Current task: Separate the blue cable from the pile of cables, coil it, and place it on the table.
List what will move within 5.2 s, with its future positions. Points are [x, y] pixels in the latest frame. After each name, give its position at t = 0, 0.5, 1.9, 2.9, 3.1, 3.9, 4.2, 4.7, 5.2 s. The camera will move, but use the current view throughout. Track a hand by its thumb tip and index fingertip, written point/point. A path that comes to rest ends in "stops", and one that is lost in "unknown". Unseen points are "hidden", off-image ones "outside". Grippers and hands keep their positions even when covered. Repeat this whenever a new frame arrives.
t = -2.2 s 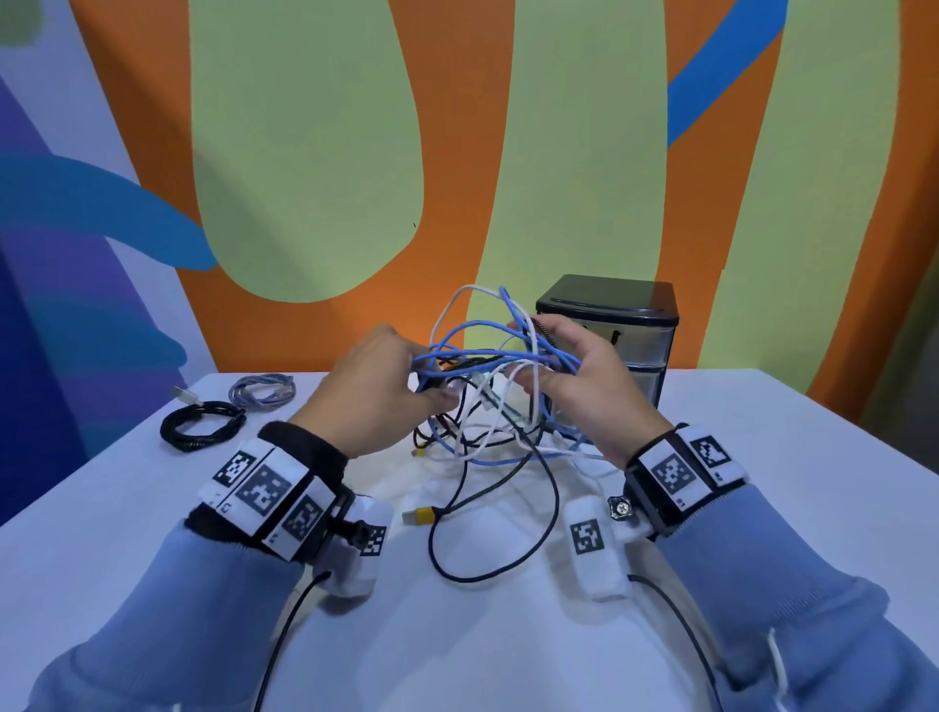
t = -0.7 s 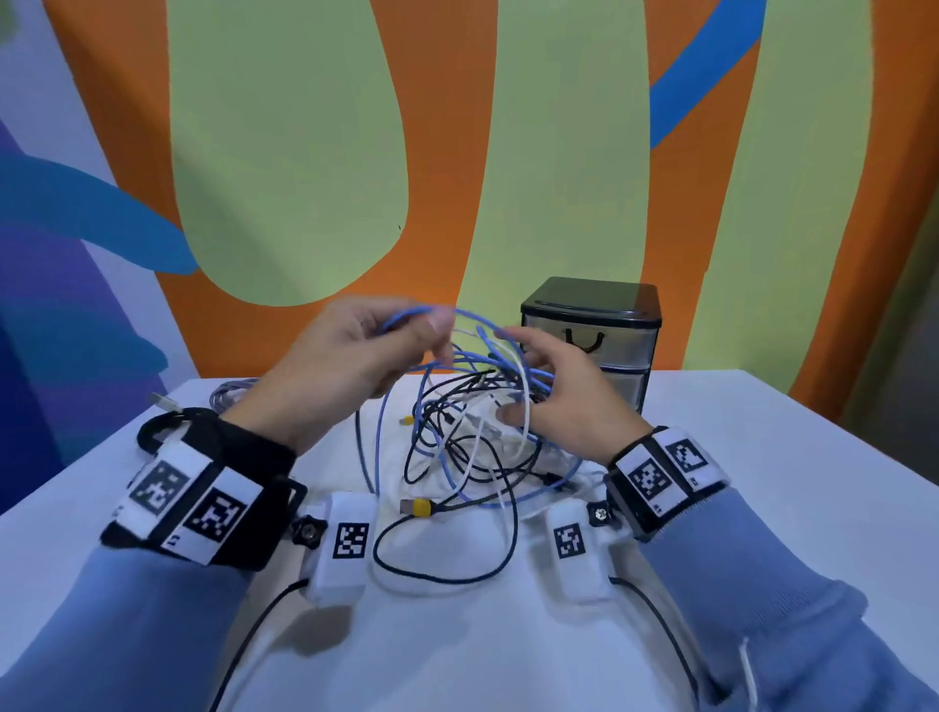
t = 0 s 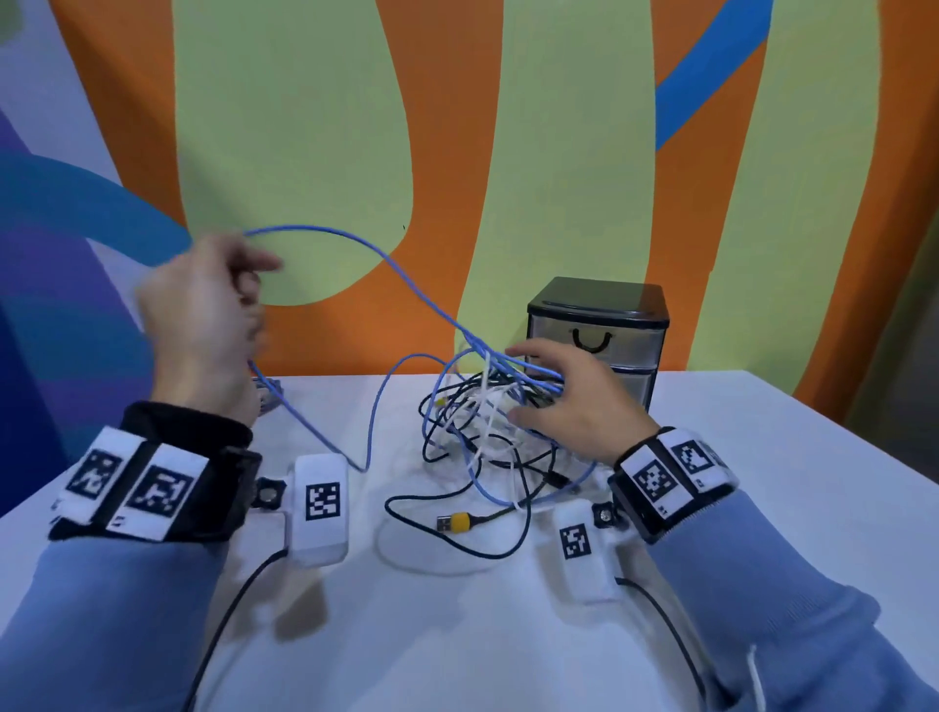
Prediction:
blue ethernet cable: [396, 316] [460, 330] [475, 348] [484, 357] [486, 363] [467, 313] [462, 317] [498, 327] [535, 356]
black cable with yellow connectors: [467, 492] [468, 498] [470, 517] [461, 524] [461, 528] [459, 509] [465, 521] [460, 511] [432, 496]
tangled pile of cables: [491, 426] [489, 437] [500, 436] [495, 440] [490, 444] [477, 437] [485, 448] [498, 445] [465, 442]
left hand: [240, 244]/[268, 264] [456, 353]/[504, 267] [477, 419]/[473, 411] [462, 391]/[461, 389] [480, 342]/[454, 345] [419, 293]/[429, 326] [416, 286]/[412, 313] [488, 427]/[478, 371] [406, 414]/[425, 403]
right hand: [506, 413]/[501, 357] [498, 395]/[487, 395] [499, 374]/[496, 371] [503, 384]/[483, 358] [490, 385]/[478, 375] [518, 366]/[498, 331] [533, 358]/[503, 340] [555, 344]/[529, 311] [636, 320]/[638, 269]

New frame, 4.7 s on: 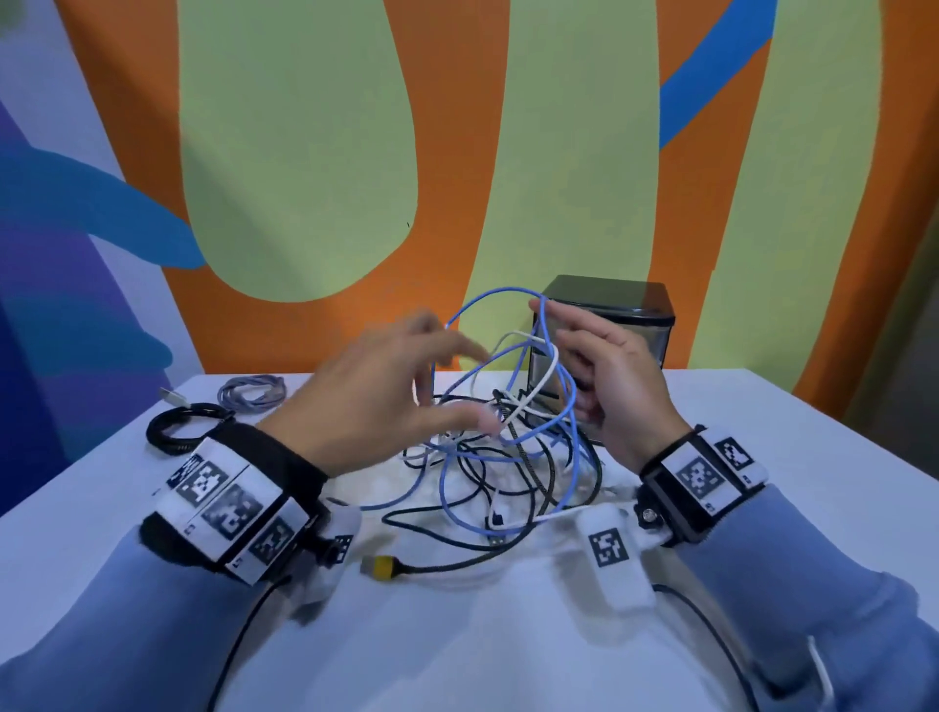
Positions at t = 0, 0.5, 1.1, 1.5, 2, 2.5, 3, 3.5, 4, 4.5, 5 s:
blue ethernet cable: [506, 323] [543, 352] [462, 327] [464, 294] [353, 269] [400, 220] [455, 158] [408, 218] [316, 345] [304, 594] [464, 497]
black cable with yellow connectors: [469, 506] [441, 492] [432, 469] [448, 521] [472, 540] [476, 539] [476, 539] [467, 568] [528, 495] [543, 491] [549, 495]
tangled pile of cables: [506, 440] [474, 437] [477, 412] [504, 460] [521, 493] [522, 489] [522, 489] [530, 536] [589, 475] [602, 479] [616, 485]
left hand: [499, 422]/[486, 367] [414, 409]/[433, 399] [374, 280]/[372, 290] [380, 269]/[381, 285] [167, 214]/[200, 228] [180, 245]/[220, 264] [310, 255]/[321, 279] outside/[130, 31] outside [198, 409]/[199, 422] [471, 435]/[452, 454]
right hand: [562, 340]/[536, 307] [643, 317]/[645, 267] [669, 324]/[645, 293] [653, 290]/[650, 242] [501, 417]/[484, 423] [614, 269]/[602, 298] [533, 327]/[501, 359] [398, 549]/[406, 508] [603, 498]/[522, 446] [601, 519]/[614, 502] [586, 562]/[562, 492]

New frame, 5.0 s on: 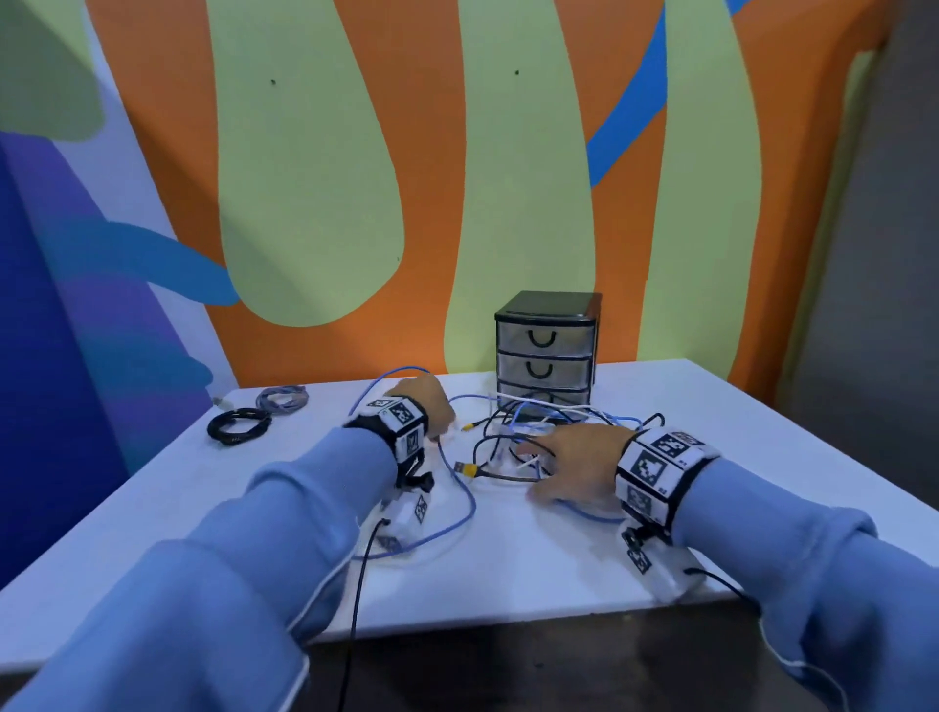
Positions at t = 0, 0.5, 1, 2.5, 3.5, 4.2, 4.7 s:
blue ethernet cable: [448, 462] [326, 327] [321, 355] [411, 432] [439, 423] [431, 438] [491, 436]
black cable with yellow connectors: [506, 452] [536, 450] [557, 458] [599, 587] stops
tangled pile of cables: [550, 440] [586, 427] [599, 438] [639, 493] stops
left hand: [451, 417]/[437, 431] [277, 302]/[282, 336] [280, 315]/[278, 356] [426, 427]/[430, 463] [377, 382]/[387, 419] [342, 363]/[322, 376] [482, 568]/[481, 541]
right hand: [528, 492]/[516, 450] [593, 479]/[567, 461] [563, 467]/[586, 441] [544, 302]/[486, 298] [481, 335]/[398, 337] [452, 419]/[385, 438] [494, 360]/[463, 342]

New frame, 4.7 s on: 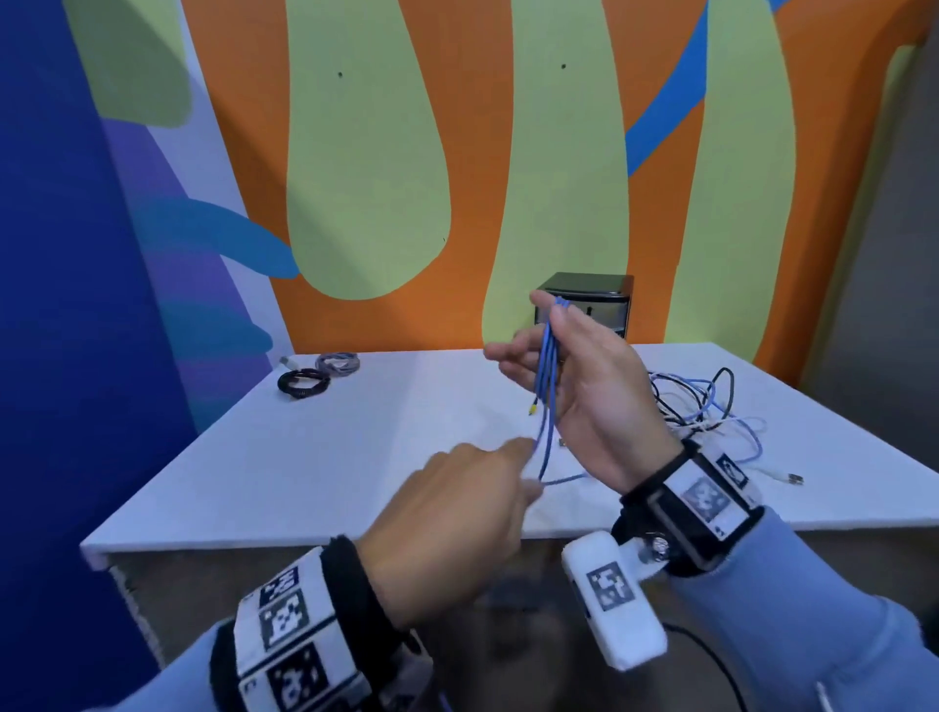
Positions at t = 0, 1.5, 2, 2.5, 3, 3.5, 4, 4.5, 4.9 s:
blue ethernet cable: [547, 374] [521, 436] [525, 432] [517, 444] [516, 442] [541, 428] [541, 434] [521, 435] [485, 433]
left hand: [538, 476]/[535, 460] [447, 386]/[448, 384] [465, 407]/[501, 411] [521, 460]/[502, 439] [488, 432]/[493, 432] [431, 419]/[453, 427] [555, 490]/[555, 486] [549, 471]/[546, 470] [466, 407]/[471, 412]
right hand: [553, 310]/[525, 299] [525, 404]/[509, 449] [545, 369]/[566, 409] [536, 384]/[539, 436] [538, 394]/[527, 444] [576, 380]/[576, 400] [551, 371]/[500, 380] [531, 377]/[487, 375] [542, 396]/[516, 405]

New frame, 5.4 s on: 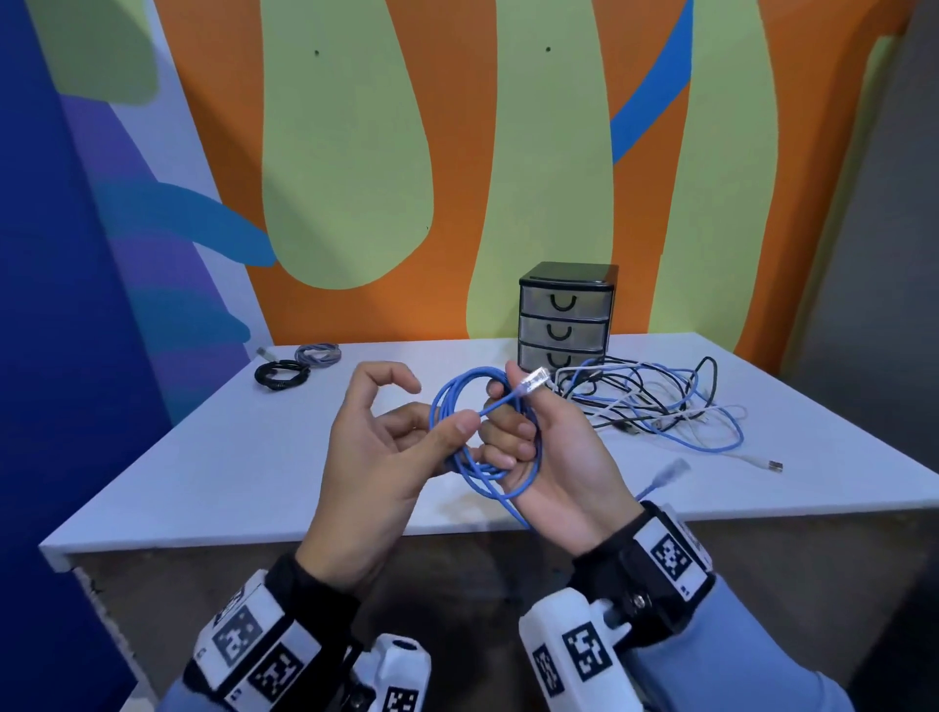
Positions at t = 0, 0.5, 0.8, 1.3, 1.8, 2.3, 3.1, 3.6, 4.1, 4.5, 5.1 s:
blue ethernet cable: [484, 430] [441, 442] [466, 440] [402, 397] [443, 418] [467, 436] [478, 465] [427, 453] [461, 462] [470, 475] [454, 486]
left hand: [467, 421]/[423, 391] [438, 404]/[447, 439] [450, 419]/[457, 426] [343, 356]/[366, 375] [386, 373]/[405, 397] [418, 371]/[431, 408] [439, 396]/[449, 433] [376, 390]/[391, 420] [427, 386]/[435, 421] [441, 399]/[443, 440] [429, 404]/[440, 432]
right hand: [511, 365]/[500, 393] [456, 398]/[434, 419] [487, 374]/[478, 410] [508, 417]/[514, 421] [554, 381]/[519, 362] [484, 409]/[491, 369] [489, 407]/[469, 396] [508, 387]/[491, 393] [464, 435]/[477, 412] [499, 408]/[475, 391] [468, 440]/[460, 429]

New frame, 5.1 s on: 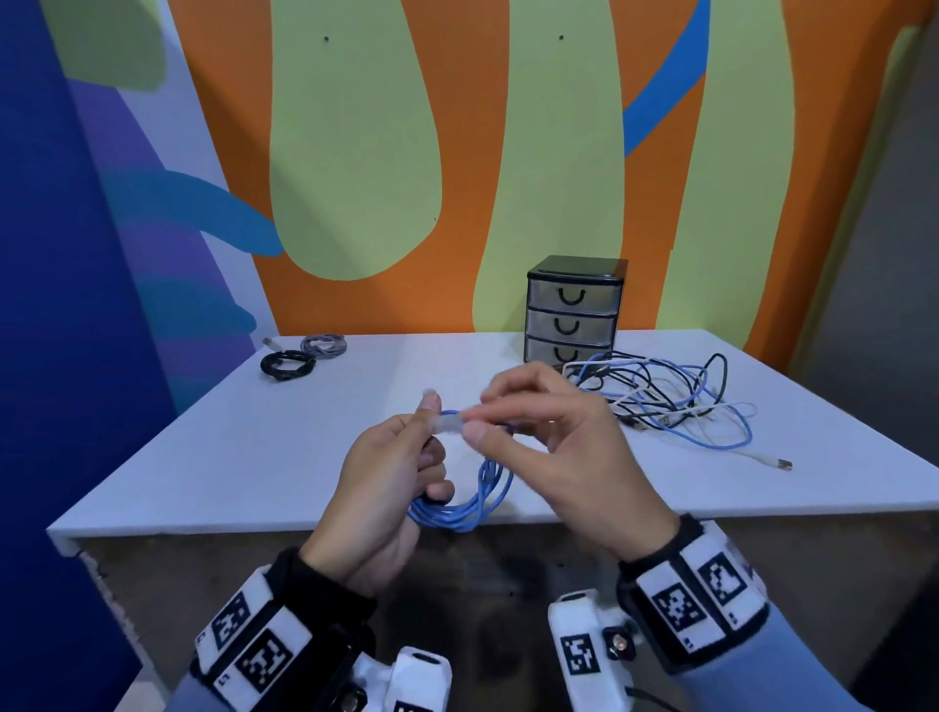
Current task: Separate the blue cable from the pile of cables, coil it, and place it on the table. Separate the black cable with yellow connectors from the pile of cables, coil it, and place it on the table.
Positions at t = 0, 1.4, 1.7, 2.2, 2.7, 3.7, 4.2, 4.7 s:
blue ethernet cable: [462, 477] [477, 470] [476, 479] [485, 458] [336, 390] [301, 387] stops
black cable with yellow connectors: [631, 391] [631, 391] [631, 391] [631, 391] [605, 391] [513, 396] [512, 371] [495, 343]
tangled pile of cables: [659, 396] [659, 396] [659, 396] [659, 396] [650, 385] [537, 426] [531, 415] [531, 415]
left hand: [436, 395]/[446, 423] [449, 387]/[474, 418] [452, 403]/[457, 419] [484, 444]/[476, 403] [322, 384]/[310, 385] [502, 387]/[494, 377] [401, 369]/[417, 348] [507, 327]/[518, 348]
right hand: [475, 431]/[468, 421] [500, 402]/[448, 403] [487, 413]/[456, 406] [493, 378]/[505, 431] [569, 431]/[566, 419] [511, 353]/[502, 353] [592, 284]/[590, 281] [525, 352]/[537, 292]

